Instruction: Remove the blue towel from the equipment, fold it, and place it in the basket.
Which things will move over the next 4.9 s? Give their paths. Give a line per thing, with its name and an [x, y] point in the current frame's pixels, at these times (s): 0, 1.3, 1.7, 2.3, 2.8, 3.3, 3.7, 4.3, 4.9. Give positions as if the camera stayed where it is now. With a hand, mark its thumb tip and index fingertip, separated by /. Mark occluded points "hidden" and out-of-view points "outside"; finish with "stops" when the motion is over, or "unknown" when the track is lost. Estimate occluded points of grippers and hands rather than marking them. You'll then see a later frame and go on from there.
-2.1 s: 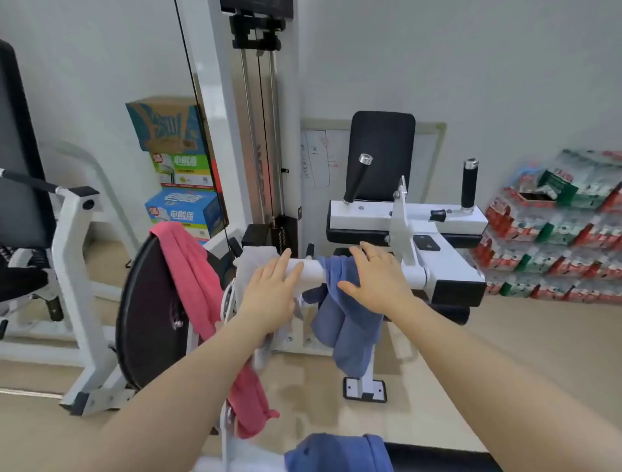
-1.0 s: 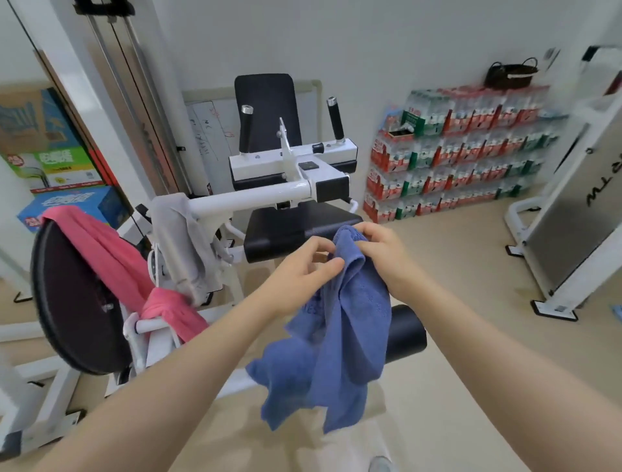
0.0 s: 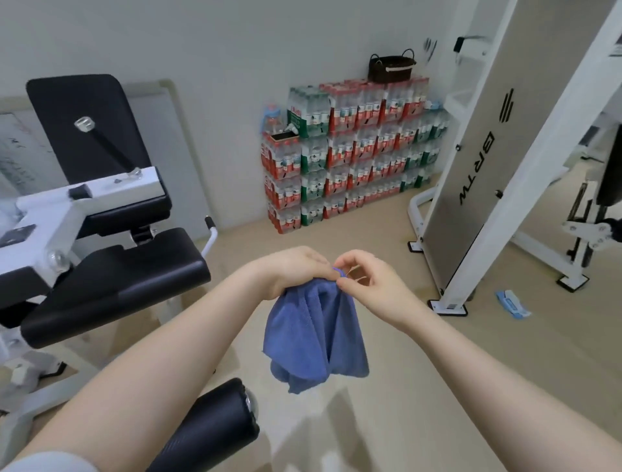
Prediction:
blue towel: [316, 331] [372, 115] [358, 93] [327, 81] [325, 92] [334, 88] [337, 90] [338, 85] [332, 89]
left hand: [342, 280]/[333, 287] [364, 88]/[364, 92] [335, 81]/[336, 85] [299, 59]/[296, 59] [344, 83]/[341, 82] [353, 75]/[344, 77] [342, 82]/[335, 79] [332, 85]/[327, 80] [352, 100]/[350, 90]
right hand: [338, 277]/[331, 270] [400, 91]/[395, 93] [379, 74]/[376, 76] [339, 61]/[337, 64] [345, 82]/[350, 81] [363, 72]/[365, 71] [350, 72]/[347, 73] [332, 81]/[329, 80] [368, 86]/[368, 88]

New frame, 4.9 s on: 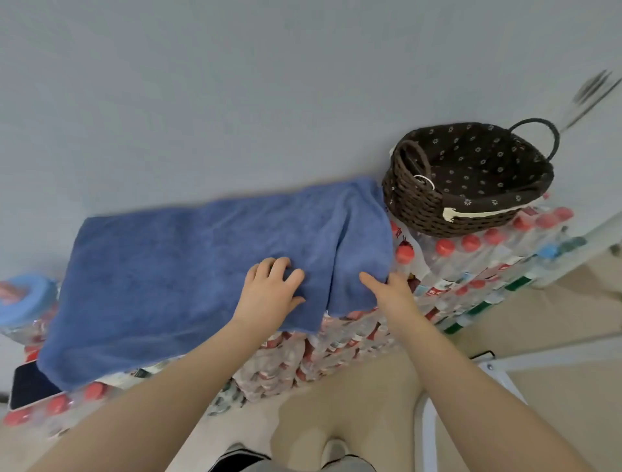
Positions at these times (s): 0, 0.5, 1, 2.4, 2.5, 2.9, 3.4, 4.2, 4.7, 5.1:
blue towel: [224, 272] [252, 275] [252, 275] [168, 285] [169, 285] [173, 284] [222, 338] outside [319, 344] [277, 274]
left hand: [293, 312]/[290, 283] [303, 309]/[292, 289] [249, 322]/[234, 298] [133, 322]/[143, 325] [141, 321]/[153, 329] [143, 312]/[151, 319] [116, 268]/[113, 284] [103, 463]/outside [175, 317]/[184, 316] [170, 221]/[176, 217]
right hand: [360, 271]/[362, 271] [415, 280]/[420, 293] [385, 268]/[376, 264] [146, 324]/[143, 311] [142, 327]/[142, 310] [158, 332]/[147, 307] [289, 323]/[306, 286] [496, 328]/[484, 326] [416, 277]/[415, 277] [347, 195]/[340, 197]

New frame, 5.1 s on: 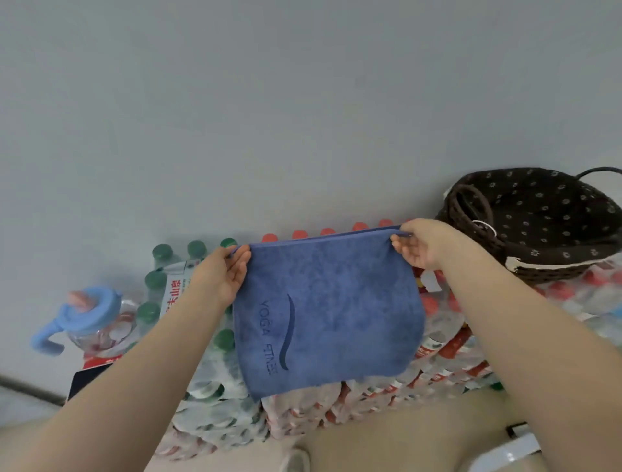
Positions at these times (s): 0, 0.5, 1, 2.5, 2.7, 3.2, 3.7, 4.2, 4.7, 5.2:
blue towel: [327, 309] [327, 290] [337, 290] [356, 292] [352, 284] [343, 279] [338, 279] [341, 273] [337, 274] [314, 277]
left hand: [231, 249]/[238, 246] [242, 226]/[252, 223] [262, 316]/[264, 297] [267, 268]/[267, 280] [277, 255]/[277, 256] [268, 232]/[268, 239] [261, 238]/[261, 242] [337, 292]/[322, 242] [400, 284]/[385, 246] [303, 250]/[278, 236]
right hand: [401, 235]/[394, 237] [373, 209]/[369, 207] [417, 288]/[418, 285] [440, 250]/[440, 262] [425, 245]/[424, 258] [411, 231]/[413, 236] [407, 228]/[415, 231] [362, 255]/[372, 229] [396, 253]/[409, 261] [341, 251]/[340, 253]

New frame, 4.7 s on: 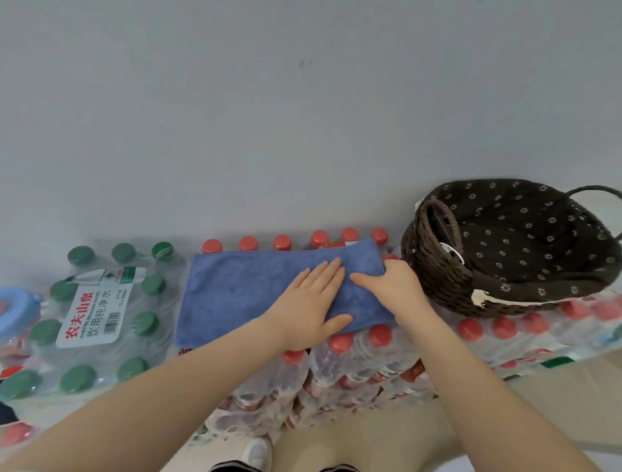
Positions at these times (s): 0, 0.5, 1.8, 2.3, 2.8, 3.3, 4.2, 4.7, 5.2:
blue towel: [282, 294] [253, 297] [282, 291] [279, 294] [286, 295] [381, 236] [546, 230] [526, 244] [538, 249]
left hand: [350, 313]/[341, 264] [239, 267]/[220, 244] [286, 260]/[295, 259] [293, 317]/[299, 251] [296, 260]/[295, 254] [347, 232]/[352, 206] [527, 206]/[502, 205] [507, 218]/[506, 210] [529, 166]/[519, 165]
right hand: [352, 273]/[366, 283] [288, 267]/[288, 269] [293, 252]/[290, 264] [298, 302]/[290, 294] [273, 336]/[300, 295] [432, 240]/[420, 228] [564, 238]/[596, 237] [521, 258]/[505, 221] [516, 195]/[497, 186]

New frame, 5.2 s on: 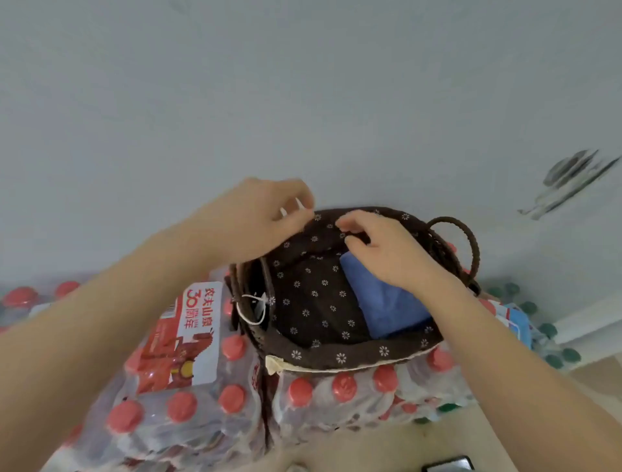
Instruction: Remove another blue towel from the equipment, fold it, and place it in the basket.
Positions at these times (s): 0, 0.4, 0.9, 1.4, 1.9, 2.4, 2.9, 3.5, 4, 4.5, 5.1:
left hand: [314, 208]/[318, 204] outside unknown
right hand: [346, 233]/[333, 220] outside unknown

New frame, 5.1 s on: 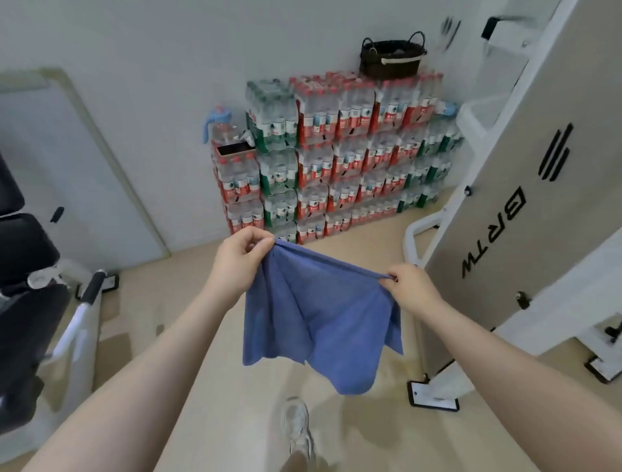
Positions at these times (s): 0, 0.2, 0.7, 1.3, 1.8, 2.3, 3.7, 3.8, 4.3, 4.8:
blue towel: [323, 311] [337, 246] [332, 160] [321, 89] [305, 114] [297, 111] [312, 102] [312, 101] [310, 103] [314, 101]
left hand: [269, 237]/[277, 242] [288, 200]/[292, 205] [293, 119]/[298, 121] [281, 51]/[283, 50] [261, 71]/[259, 69] [336, 71]/[335, 73] [260, 83]/[258, 88] [258, 78]/[255, 88] [239, 86]/[243, 90] [259, 97]/[261, 96]
right hand: [386, 278]/[397, 288] [391, 198]/[385, 205] [386, 114]/[387, 120] [357, 51]/[361, 56] [326, 66]/[324, 69] [349, 79]/[351, 75] [264, 80]/[263, 83] [265, 81]/[264, 81] [255, 73]/[251, 70] [284, 78]/[279, 81]

